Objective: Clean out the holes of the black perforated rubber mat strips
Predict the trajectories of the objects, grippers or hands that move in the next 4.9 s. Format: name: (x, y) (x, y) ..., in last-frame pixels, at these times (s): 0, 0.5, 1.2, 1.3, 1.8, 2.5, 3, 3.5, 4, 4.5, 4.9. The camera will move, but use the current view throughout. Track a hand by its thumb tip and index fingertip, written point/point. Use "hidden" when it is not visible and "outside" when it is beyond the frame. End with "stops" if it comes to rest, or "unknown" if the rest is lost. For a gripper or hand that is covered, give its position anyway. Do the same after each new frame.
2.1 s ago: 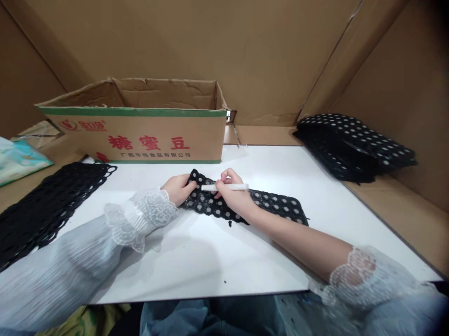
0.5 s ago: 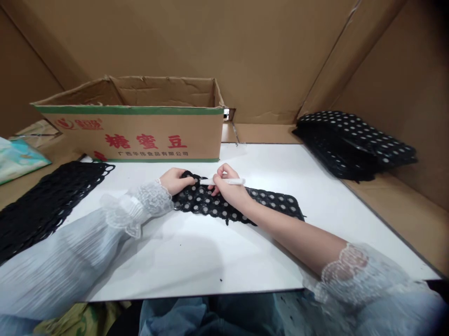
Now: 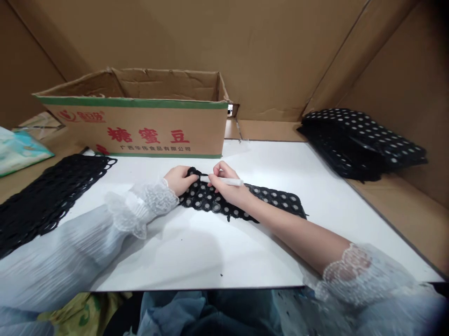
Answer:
white pen-shaped craft knife: (222, 180) (217, 187) (230, 175) (230, 173) (232, 174) (223, 194) (235, 175) (225, 181) (223, 188) (224, 187) (224, 181)
left hand: (199, 176)/(195, 183) (200, 179)/(196, 183) (199, 173)/(194, 174) (198, 174)/(193, 173) (188, 174)/(190, 177) (208, 179)/(203, 182) (196, 173)/(190, 174) (197, 172)/(190, 174) (203, 173)/(197, 174) (200, 171)/(195, 173) (197, 170)/(191, 172)
right hand: (212, 176)/(216, 177) (209, 179)/(207, 179) (220, 173)/(219, 187) (223, 172)/(220, 186) (224, 171)/(222, 186) (209, 180)/(211, 186) (224, 167)/(224, 183) (215, 176)/(216, 193) (208, 183)/(216, 196) (208, 180)/(213, 194) (208, 177)/(214, 192)

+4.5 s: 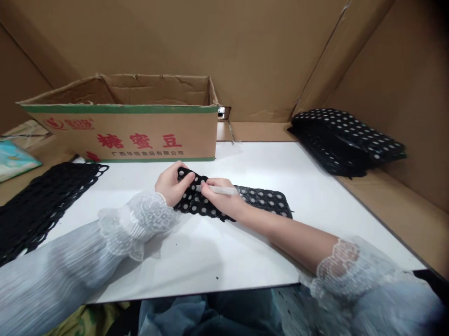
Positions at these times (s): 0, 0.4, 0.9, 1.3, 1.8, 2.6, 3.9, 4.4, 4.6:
white pen-shaped craft knife: (218, 189) (218, 183) (217, 180) (214, 184) (212, 185) (215, 181) (209, 189) stops
left hand: (194, 175)/(189, 176) (191, 173)/(185, 176) (191, 175)/(188, 182) (186, 192)/(177, 200) (192, 190)/(197, 188) (194, 204)/(189, 204) (188, 199)/(187, 191) (185, 200)/(180, 201) (188, 201)/(182, 201)
right hand: (202, 183)/(208, 197) (202, 180)/(209, 194) (206, 184)/(211, 196) (205, 187)/(208, 199) (198, 192)/(205, 200) (205, 187)/(211, 193) (193, 194)/(198, 203) (193, 190)/(202, 201) (197, 185)/(202, 198)

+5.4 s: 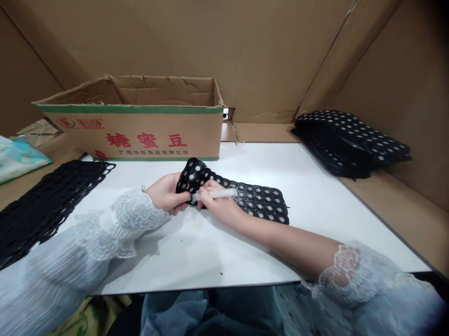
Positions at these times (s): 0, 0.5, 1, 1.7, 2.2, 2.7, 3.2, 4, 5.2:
black perforated rubber mat strip: (236, 194) (228, 194) (222, 195) (238, 199) (238, 195) (238, 198) (236, 198) stops
white pen-shaped craft knife: (215, 194) (220, 186) (234, 174) (239, 173) (238, 171) (237, 174) (238, 178) (244, 174) (237, 182)
left hand: (193, 199)/(192, 191) (189, 190)/(182, 198) (177, 182)/(177, 174) (194, 192)/(197, 189) (197, 182)/(200, 180) (197, 188)/(204, 183) (200, 190)/(205, 189) (199, 188)/(199, 187) (210, 183)/(203, 188)
right hand: (201, 189)/(202, 207) (211, 182)/(209, 194) (226, 166)/(226, 176) (232, 168)/(236, 173) (230, 165)/(224, 177) (230, 170)/(223, 183) (229, 171)/(218, 183) (235, 170)/(236, 186) (224, 174)/(228, 188)

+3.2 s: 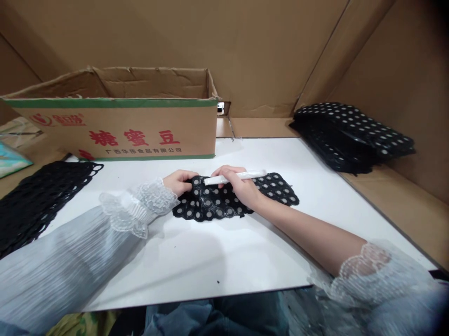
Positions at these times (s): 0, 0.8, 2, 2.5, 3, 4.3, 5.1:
white pen-shaped craft knife: (234, 176) (240, 172) (234, 181) (235, 171) (238, 174) (233, 181) (231, 188)
left hand: (194, 190)/(200, 188) (193, 188)/(193, 187) (205, 182)/(197, 188) (206, 181)/(199, 187) (207, 191)/(207, 191) (204, 203)/(198, 182) (207, 193)/(200, 198)
right hand: (224, 170)/(213, 183) (231, 168)/(233, 185) (220, 173)/(224, 188) (223, 166)/(227, 187) (226, 173)/(232, 192) (222, 179)/(226, 193) (216, 186)/(226, 197)

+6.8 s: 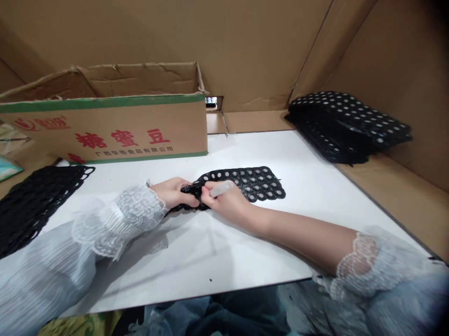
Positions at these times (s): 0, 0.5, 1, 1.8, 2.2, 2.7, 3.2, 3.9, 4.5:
black perforated rubber mat strip: (222, 186) (220, 189) (220, 189) (221, 185) (216, 191) (215, 193) (217, 192) stops
white pen-shaped craft knife: (220, 189) (221, 185) (222, 183) (215, 194) (230, 176) (234, 168) (234, 169) (229, 173) (227, 175)
left hand: (200, 205)/(195, 203) (194, 205)/(184, 201) (192, 204)/(186, 202) (193, 197)/(189, 197) (195, 186)/(188, 192) (190, 187)/(193, 185) (198, 173)/(200, 167) (200, 179)/(196, 186) (198, 178)/(193, 184)
right hand: (203, 190)/(215, 199) (207, 183)/(217, 197) (209, 183)/(217, 196) (203, 190)/(212, 200) (216, 171)/(219, 186) (221, 160)/(219, 178) (222, 163)/(222, 180) (213, 169)/(221, 184) (211, 170)/(217, 184)

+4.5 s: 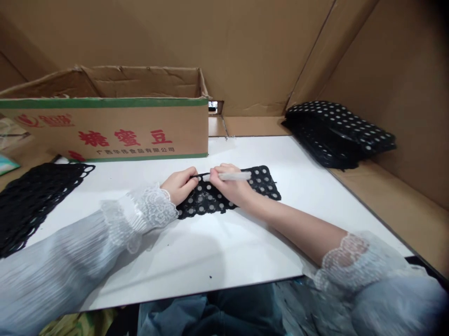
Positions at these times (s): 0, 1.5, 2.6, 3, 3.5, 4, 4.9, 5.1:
white pen-shaped craft knife: (227, 176) (231, 171) (229, 184) (228, 195) (225, 193) (224, 179) (223, 176) (224, 175)
left hand: (199, 179)/(193, 184) (203, 185)/(198, 183) (206, 198)/(193, 199) (202, 197)/(191, 199) (205, 188)/(198, 195) (196, 206)/(200, 169) (194, 192)/(200, 185) (195, 193)/(200, 186)
right hand: (212, 171)/(217, 185) (217, 171)/(220, 187) (215, 186)/(225, 196) (209, 197)/(223, 202) (209, 187)/(218, 196) (206, 182)/(211, 183) (211, 177)/(217, 178) (210, 177)/(219, 178)

